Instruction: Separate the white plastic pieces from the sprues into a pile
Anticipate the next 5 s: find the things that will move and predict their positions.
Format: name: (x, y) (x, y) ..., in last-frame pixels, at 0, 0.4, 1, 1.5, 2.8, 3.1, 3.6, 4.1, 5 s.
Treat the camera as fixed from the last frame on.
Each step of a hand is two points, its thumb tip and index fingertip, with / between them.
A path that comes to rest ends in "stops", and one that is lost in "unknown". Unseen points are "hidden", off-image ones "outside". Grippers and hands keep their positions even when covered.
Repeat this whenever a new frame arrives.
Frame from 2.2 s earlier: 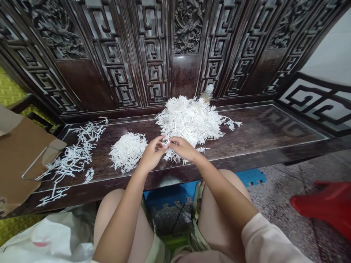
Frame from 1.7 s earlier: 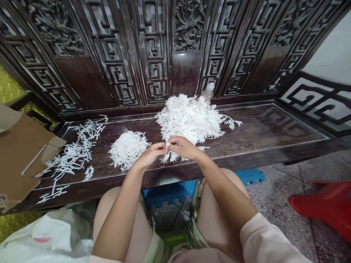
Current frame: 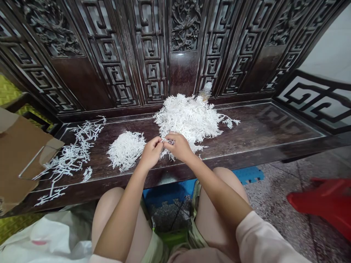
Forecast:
white plastic sprue with leafy pieces: (171, 149) (172, 149) (186, 149) (178, 148) (174, 150) (172, 153) (171, 154) (170, 151) (175, 151)
left hand: (162, 143)/(162, 147) (161, 143)/(162, 149) (131, 145)/(129, 144) (171, 148)/(169, 148) (166, 143)/(168, 144) (166, 149)/(164, 153) (167, 148)/(163, 154) (162, 144)/(161, 151) (157, 145)/(155, 143)
right hand: (165, 142)/(166, 145) (166, 138)/(168, 142) (178, 133)/(184, 137) (171, 138)/(173, 142) (167, 144)/(169, 146) (166, 149)/(169, 151) (167, 149)/(170, 153) (165, 145)/(165, 149) (169, 140)/(176, 144)

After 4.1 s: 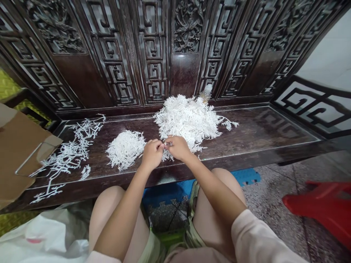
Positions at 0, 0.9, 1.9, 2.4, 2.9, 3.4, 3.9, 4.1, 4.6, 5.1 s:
white plastic sprue with leafy pieces: (170, 151) (175, 151) (174, 151) (176, 150) (176, 149) (177, 149) (178, 149) (179, 149) (179, 148) (186, 145)
left hand: (162, 144)/(161, 151) (158, 144)/(155, 143) (163, 144)/(165, 145) (169, 145)/(166, 151) (175, 145)/(169, 153) (158, 141)/(162, 146) (161, 141)/(163, 144) (168, 141)/(169, 145) (173, 145)/(171, 151) (172, 148)/(170, 154)
right hand: (165, 145)/(165, 149) (169, 140)/(177, 144) (169, 142)/(175, 145) (172, 137)/(178, 141) (177, 135)/(179, 139) (174, 135)/(181, 140) (173, 136)/(179, 141) (175, 136)/(180, 141) (175, 136)/(178, 140) (190, 126)/(189, 129)

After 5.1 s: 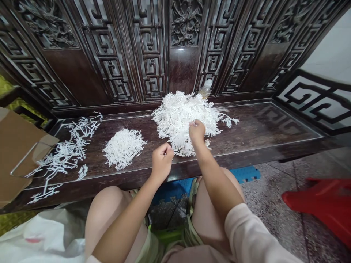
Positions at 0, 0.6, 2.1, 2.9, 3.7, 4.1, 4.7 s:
white plastic sprue with leafy pieces: (184, 144) (178, 148) (173, 150) (172, 151) (166, 150) (172, 153) (174, 150)
left hand: (169, 148)/(167, 155) (129, 142)/(128, 140) (164, 143)/(166, 140) (167, 147)/(167, 143) (157, 138)/(157, 141) (127, 141)/(126, 141) (152, 142)/(151, 135)
right hand: (188, 125)/(187, 127) (172, 133)/(178, 138) (167, 145)/(167, 142) (167, 148)/(171, 150) (157, 144)/(158, 148) (160, 143)/(163, 148) (165, 134)/(167, 138)

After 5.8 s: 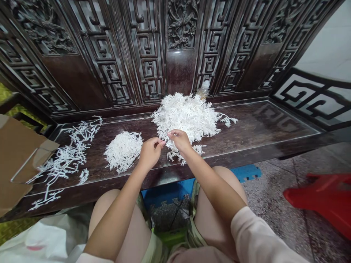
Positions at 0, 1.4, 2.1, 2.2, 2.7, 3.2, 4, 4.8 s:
left hand: (164, 142)/(164, 147) (163, 140)/(164, 143) (159, 138)/(158, 138) (159, 138)/(159, 137) (161, 142)/(162, 137) (164, 137)/(162, 138) (168, 140)/(166, 142) (167, 139)/(164, 142)
right hand: (169, 132)/(170, 136) (169, 131)/(168, 134) (168, 139)/(165, 129) (167, 138)/(166, 131) (166, 134)/(169, 134) (166, 133)/(169, 133) (175, 127)/(177, 122) (165, 136)/(167, 139)

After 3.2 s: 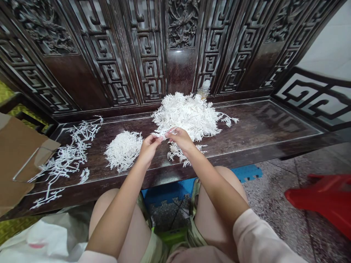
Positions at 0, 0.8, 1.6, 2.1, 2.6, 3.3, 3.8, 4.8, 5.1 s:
left hand: (164, 136)/(162, 138) (167, 140)/(165, 142) (166, 139)/(164, 141) (167, 139)/(168, 141) (168, 141)/(166, 147) (161, 137)/(160, 144) (149, 142)/(147, 138) (167, 140)/(167, 147) (168, 140)/(167, 147)
right hand: (165, 133)/(169, 133) (174, 127)/(177, 121) (164, 136)/(167, 139) (166, 138)/(169, 141) (167, 139)/(168, 142) (175, 129)/(176, 131) (167, 136)/(168, 137) stops

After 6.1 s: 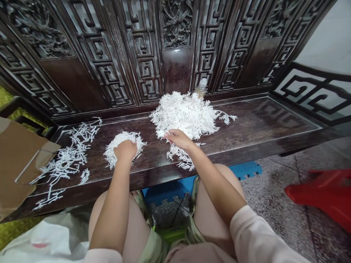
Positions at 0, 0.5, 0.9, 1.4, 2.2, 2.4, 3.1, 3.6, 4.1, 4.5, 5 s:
white plastic sprue with leafy pieces: (175, 149) (176, 148) (172, 149) (170, 148) (170, 147) (169, 147) (170, 146) (171, 146) (171, 147) (171, 147) (168, 149)
left hand: (139, 143)/(136, 147) (133, 141)/(127, 141) (156, 138)/(156, 139) (154, 137)/(156, 139) (161, 141)/(159, 136) (162, 141)/(158, 138) (160, 138)/(159, 133) (159, 137)/(157, 136) (161, 138)/(156, 129) (156, 135)/(158, 133) (140, 130)/(140, 127)
right hand: (166, 134)/(165, 139) (164, 136)/(166, 139) (161, 140)/(164, 141) (160, 139)/(161, 141) (162, 139)/(161, 141) (161, 137)/(161, 141) (163, 131)/(162, 140) (164, 130)/(161, 137) (161, 141)/(158, 138) (163, 140)/(159, 136) (162, 141)/(162, 142)

